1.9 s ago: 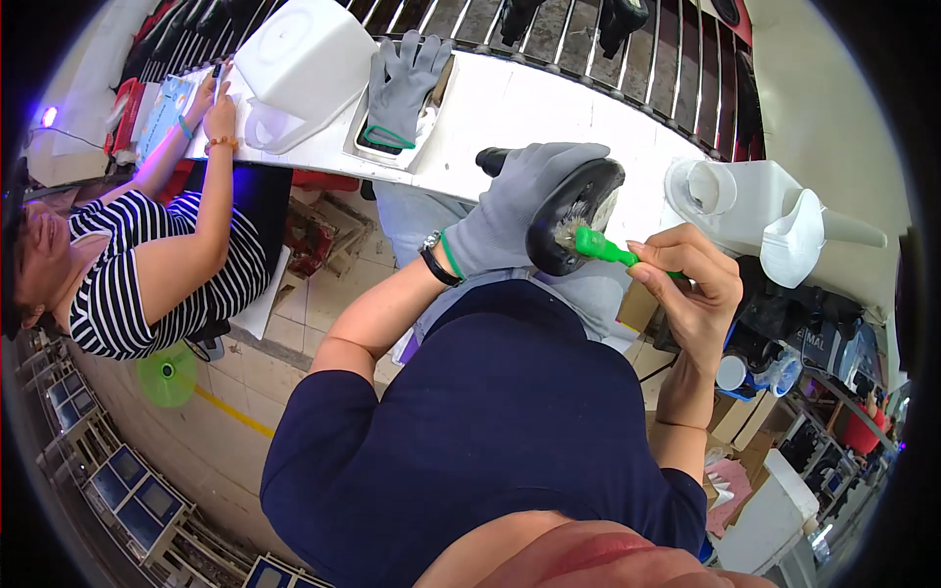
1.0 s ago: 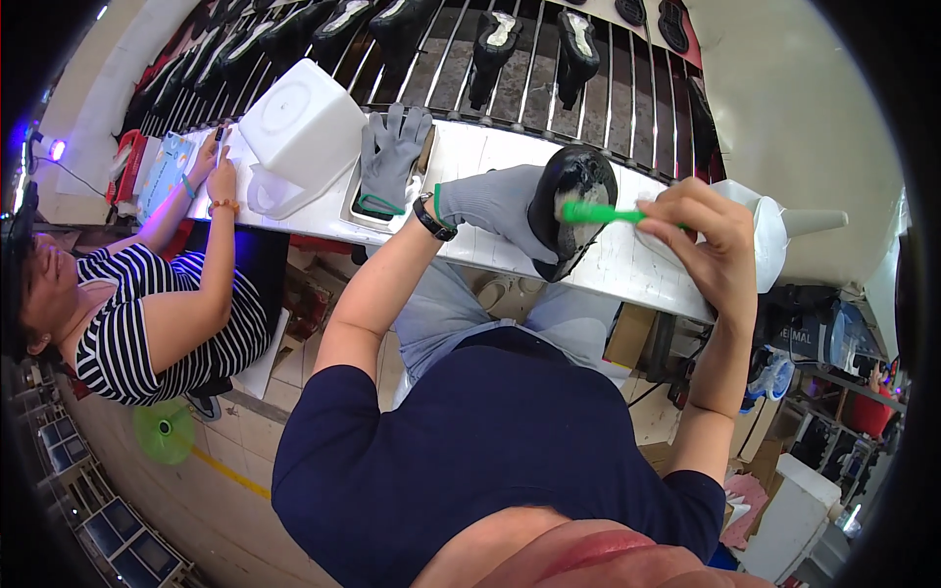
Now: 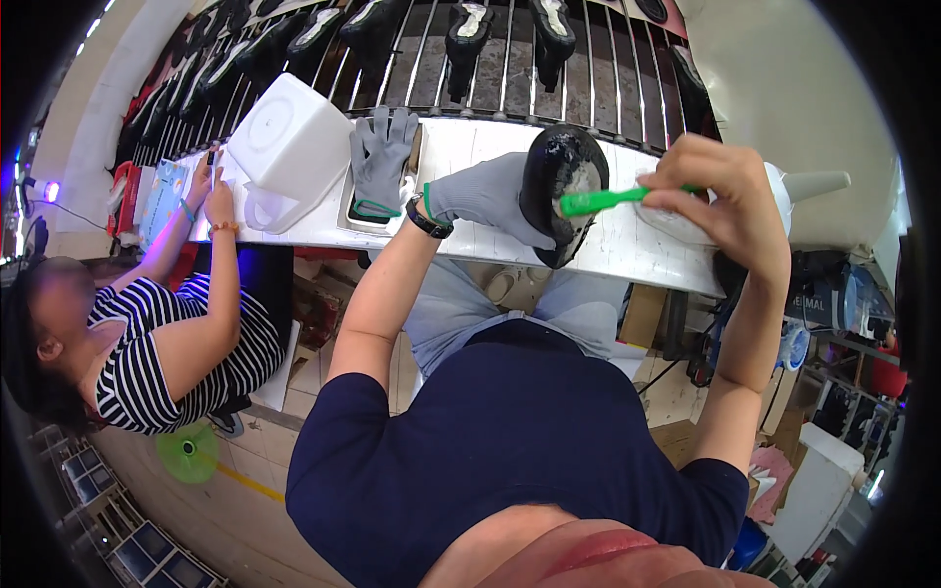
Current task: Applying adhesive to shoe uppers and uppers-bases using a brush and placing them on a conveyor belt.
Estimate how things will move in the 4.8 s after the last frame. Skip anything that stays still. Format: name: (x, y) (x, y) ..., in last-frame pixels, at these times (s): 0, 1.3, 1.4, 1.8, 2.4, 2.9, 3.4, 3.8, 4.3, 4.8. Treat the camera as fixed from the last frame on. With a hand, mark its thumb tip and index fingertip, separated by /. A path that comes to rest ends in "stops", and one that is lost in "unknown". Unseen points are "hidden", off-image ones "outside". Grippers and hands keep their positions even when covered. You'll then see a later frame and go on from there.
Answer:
black leather ankle boot: (563, 191) (522, 232) (534, 229) (552, 232) (565, 232) (560, 239) (544, 245) (539, 254) (540, 256) (534, 266)
green glue brush: (612, 198) (675, 216) (672, 197) (615, 258) (617, 153) (612, 151) (606, 214) (598, 241) (595, 233) (604, 293)
left hand: (553, 247)/(568, 201) (493, 179)/(526, 190) (506, 179)/(533, 190) (534, 179)/(547, 182) (572, 218)/(554, 174) (567, 221)/(557, 182) (541, 196)/(546, 185) (525, 180)/(536, 183) (517, 171)/(538, 181) (527, 191)/(547, 205)
right hand: (649, 193)/(653, 179) (681, 229)/(669, 225) (677, 221)/(666, 212) (636, 266)/(636, 250) (637, 172)/(639, 165) (639, 161)/(639, 157) (630, 218)/(632, 212) (625, 250)/(623, 244) (623, 260)/(622, 252) (624, 290)/(622, 278)

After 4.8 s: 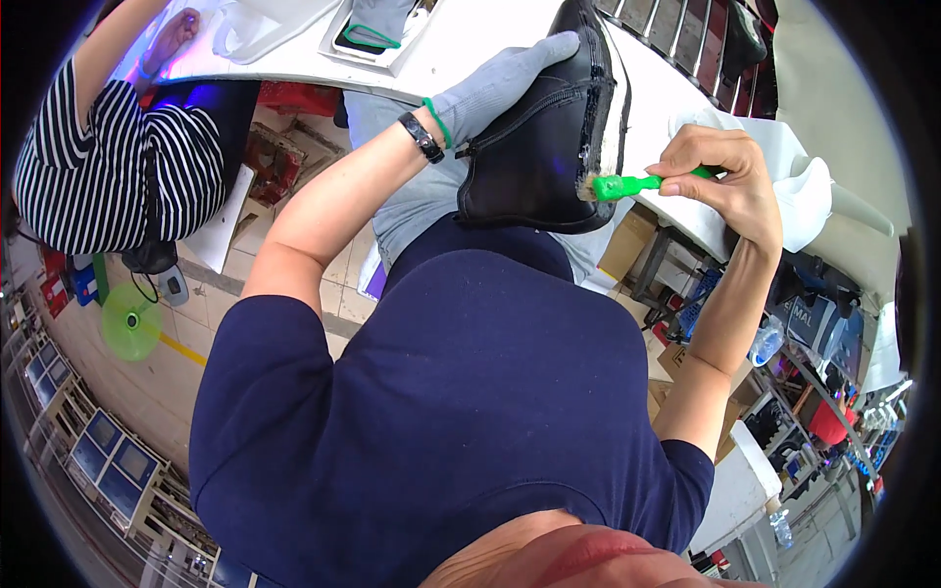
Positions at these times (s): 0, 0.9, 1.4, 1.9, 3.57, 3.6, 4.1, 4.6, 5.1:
black leather ankle boot: (547, 135) (545, 198) (540, 184) (572, 102) (534, 172) (535, 166) (514, 81) (516, 97) (515, 100)
green glue brush: (635, 184) (642, 164) (652, 170) (658, 70) (667, 153) (666, 126) (661, 76) (603, 72) (587, 78)
left hand: (566, 49)/(581, 76) (605, 204)/(617, 193) (604, 191)/(620, 171) (569, 15)/(586, 41) (583, 199)/(608, 180) (587, 189)/(613, 168) (537, 105)/(524, 60) (525, 112)/(504, 68) (524, 113)/(501, 64)
right hand: (661, 189)/(662, 175) (663, 169)/(658, 148) (677, 170)/(674, 155) (683, 99)/(679, 100) (691, 151)/(689, 139) (701, 128)/(699, 119) (668, 103)/(666, 97) (615, 97)/(610, 95) (602, 103)/(600, 101)

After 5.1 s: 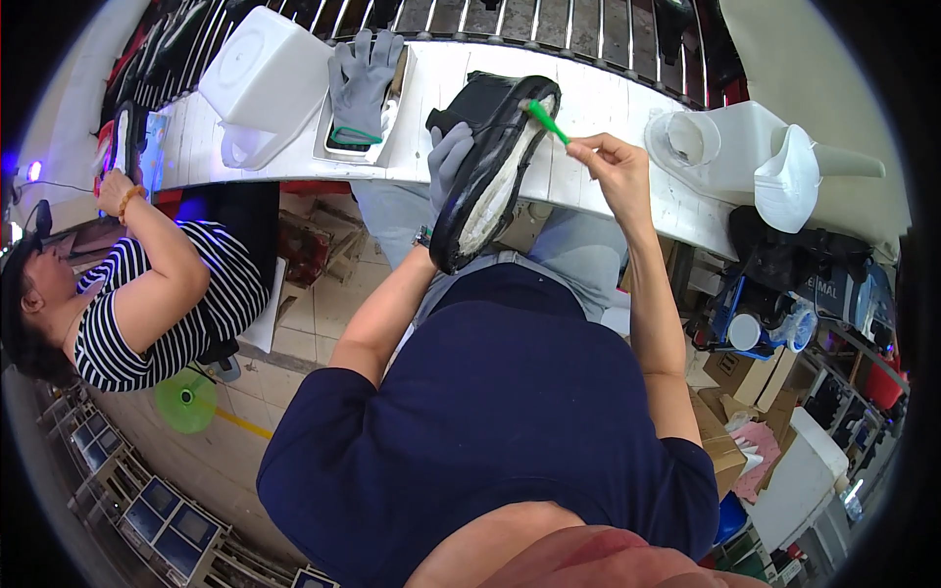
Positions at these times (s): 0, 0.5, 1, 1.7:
black leather ankle boot: (493, 169) (470, 153) (498, 179) (647, 42)
green glue brush: (553, 128) (602, 152) (682, 177) hidden
left hand: (506, 177)/(471, 140) (484, 171)/(478, 138) (457, 162)/(451, 139) (111, 314)/outside
right hand: (572, 148)/(570, 146) (618, 185)/(619, 175) (671, 200)/(692, 195) (632, 88)/(644, 68)

